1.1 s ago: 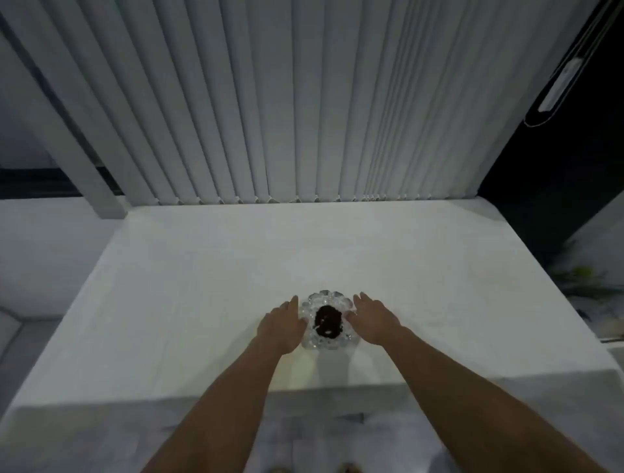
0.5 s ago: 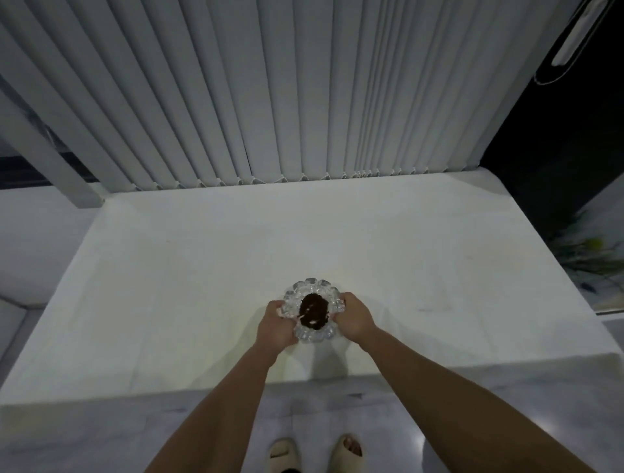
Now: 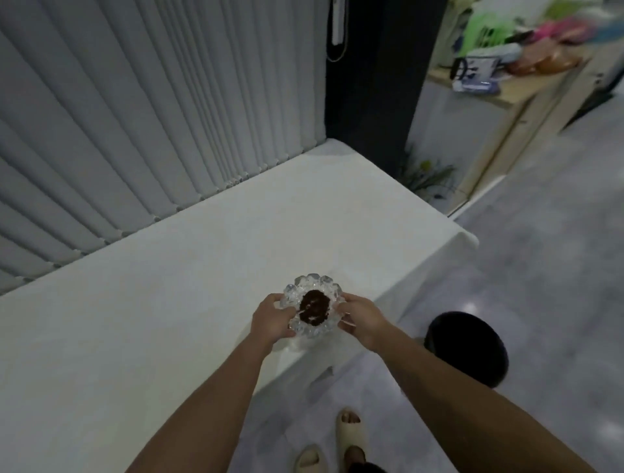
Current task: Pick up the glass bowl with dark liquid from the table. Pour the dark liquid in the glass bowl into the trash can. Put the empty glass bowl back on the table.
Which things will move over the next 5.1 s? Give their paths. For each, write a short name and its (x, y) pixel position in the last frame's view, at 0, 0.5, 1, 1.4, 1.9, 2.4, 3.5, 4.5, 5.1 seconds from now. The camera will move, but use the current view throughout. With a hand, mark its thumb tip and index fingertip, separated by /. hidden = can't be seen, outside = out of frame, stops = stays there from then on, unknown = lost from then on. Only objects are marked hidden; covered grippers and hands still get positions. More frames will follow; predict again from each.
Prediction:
scalloped glass bowl: (313, 305) (478, 342) (508, 359) (476, 352) (476, 348) (473, 347) (458, 361) (469, 363) (472, 360)
left hand: (292, 311)/(288, 299) (452, 334)/(452, 315) (491, 351)/(487, 337) (458, 344)/(462, 335) (460, 341)/(468, 332) (455, 338)/(464, 332) (436, 335)/(436, 319) (434, 333)/(436, 318) (449, 334)/(448, 319)
right hand: (334, 310)/(335, 296) (498, 359)/(495, 343) (526, 372)/(526, 362) (485, 363)/(489, 354) (490, 361)/(494, 348) (485, 360)/(489, 349) (468, 375)/(469, 358) (481, 370)/(485, 357) (483, 366)/(490, 357)

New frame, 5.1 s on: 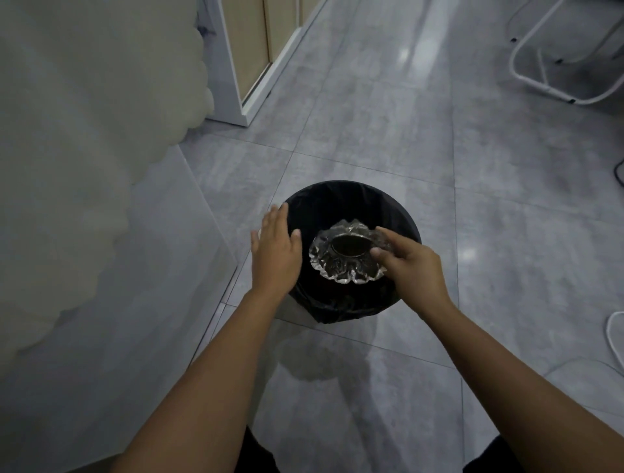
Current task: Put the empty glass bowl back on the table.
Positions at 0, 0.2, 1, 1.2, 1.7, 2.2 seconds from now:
scalloped glass bowl: (350, 252) (349, 241) (341, 244) (322, 180) hidden hidden
left hand: (293, 229)/(281, 202) (309, 214)/(314, 207) (298, 220)/(315, 227) (246, 137)/(271, 163) unknown
right hand: (373, 250)/(377, 226) (376, 240)/(375, 227) (380, 230)/(375, 233) (380, 155)/(372, 171) unknown

